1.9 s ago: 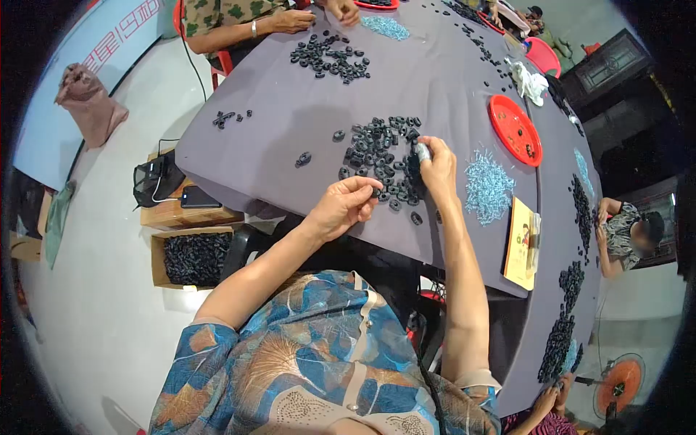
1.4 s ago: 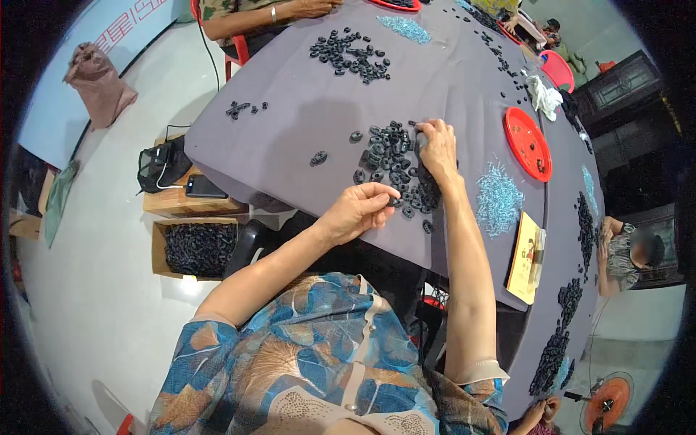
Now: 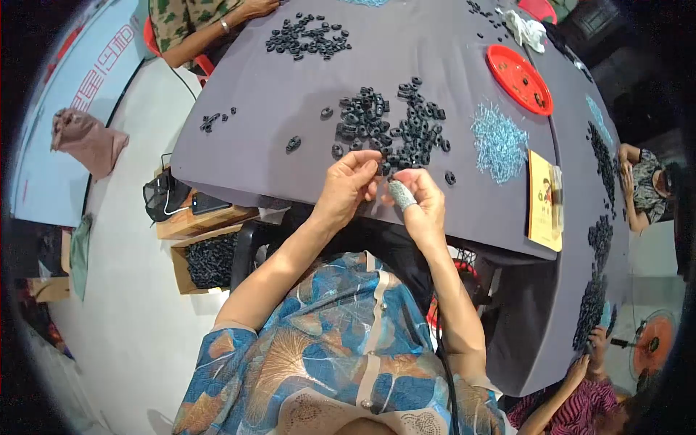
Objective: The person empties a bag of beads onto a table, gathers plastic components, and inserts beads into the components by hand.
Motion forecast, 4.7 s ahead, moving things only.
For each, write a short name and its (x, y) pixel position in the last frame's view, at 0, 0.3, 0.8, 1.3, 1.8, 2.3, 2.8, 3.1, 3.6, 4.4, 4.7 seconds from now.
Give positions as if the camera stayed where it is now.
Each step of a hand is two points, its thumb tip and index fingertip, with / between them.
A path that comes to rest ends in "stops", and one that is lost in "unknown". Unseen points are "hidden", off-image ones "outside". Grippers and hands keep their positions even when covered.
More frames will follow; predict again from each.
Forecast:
left hand: (372, 160)/(379, 159) (378, 162)/(379, 164) (382, 172)/(384, 168) (379, 169)/(382, 166) (379, 170)/(383, 167) (381, 171)/(383, 168) (382, 176)/(385, 170) (383, 176)/(387, 171) (384, 177)/(386, 165) (358, 157)/(362, 152) (303, 133)/(302, 127)
right hand: (397, 186)/(395, 178) (394, 185)/(393, 176) (396, 190)/(394, 179) (393, 188)/(385, 186) (391, 188)/(384, 189) (391, 190)/(384, 190) (390, 189)/(385, 192) (392, 193)/(386, 189) (384, 196)/(380, 176) (376, 197)/(382, 174) (384, 199)/(380, 182)

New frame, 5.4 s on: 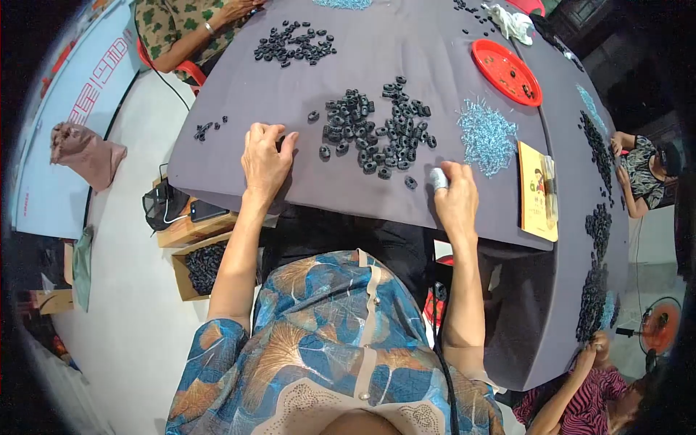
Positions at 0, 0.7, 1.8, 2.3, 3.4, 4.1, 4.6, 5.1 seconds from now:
black oval plastic component: hidden hidden (382, 185) (383, 185) (383, 177) (382, 174) (369, 170) (374, 172)
tiny light blue bead: hidden hidden hidden (457, 166) (386, 182) (384, 179) hidden hidden
left hand: (292, 135)/(282, 131) (389, 180)/(396, 176) (388, 190)/(386, 181) (387, 192)/(391, 178) (373, 170)/(375, 168) (376, 170)/(373, 174) (361, 159)/(362, 164) (364, 163)/(365, 165)
right hand: (446, 178)/(446, 167) (394, 193)/(396, 177) (475, 175)/(473, 164) (460, 177)/(460, 168) (398, 196)/(395, 181) (393, 195)/(392, 181) (376, 161)/(376, 154) (351, 87)/(344, 83)

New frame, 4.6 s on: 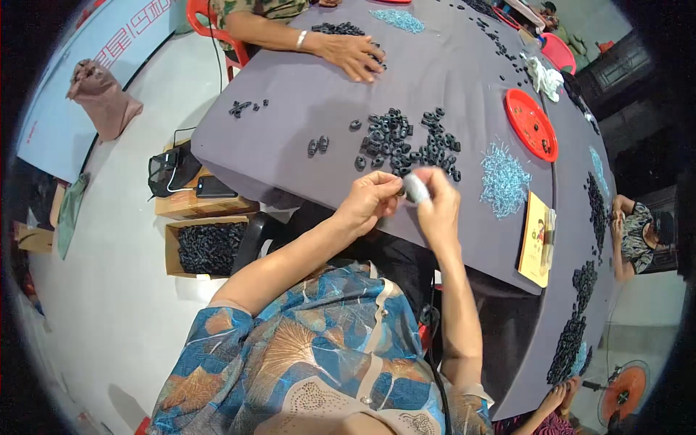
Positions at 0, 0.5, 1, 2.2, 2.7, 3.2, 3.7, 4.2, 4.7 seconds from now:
small black plastic insert: hidden hidden (395, 112) (425, 196) (415, 198) (414, 200) hidden hidden hidden
left hand: (399, 178)/(398, 183) (401, 182)/(400, 184) (401, 184)/(403, 185) (402, 186)/(406, 180) (406, 189)/(408, 184) stops
right hand: (415, 183)/(416, 177) (396, 107)/(390, 101) (401, 110)/(399, 107) (426, 204)/(428, 193) (417, 207)/(420, 196) (415, 211)/(419, 199) (414, 206)/(416, 196) (415, 210)/(408, 208) (413, 206)/(410, 210)

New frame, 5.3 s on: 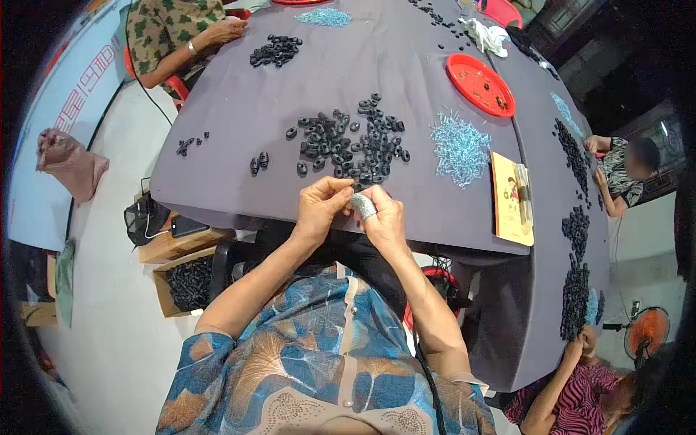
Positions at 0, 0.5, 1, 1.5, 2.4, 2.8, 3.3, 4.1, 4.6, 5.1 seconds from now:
black oval plastic component: (357, 188) (355, 195) (356, 200) (322, 183) (266, 158) (266, 157) (266, 158) (267, 158) (267, 157) (271, 160)
left hand: (350, 190)/(353, 184) (349, 191)/(350, 176) (354, 195)/(355, 184) (287, 146)/(287, 143) (274, 151)/(271, 150) (270, 152)/(269, 149) (270, 153)/(271, 151) (271, 151)/(271, 150) (276, 148)/(270, 149) (347, 184)/(346, 181)
right hand: (358, 198)/(359, 203) (346, 207)/(350, 188) (344, 210)/(353, 193) (353, 205)/(353, 187) (447, 193)/(443, 174) (440, 190)/(435, 177) (441, 190)/(437, 177) (438, 192)/(434, 179) (436, 189)/(431, 179) (434, 195)/(426, 178)

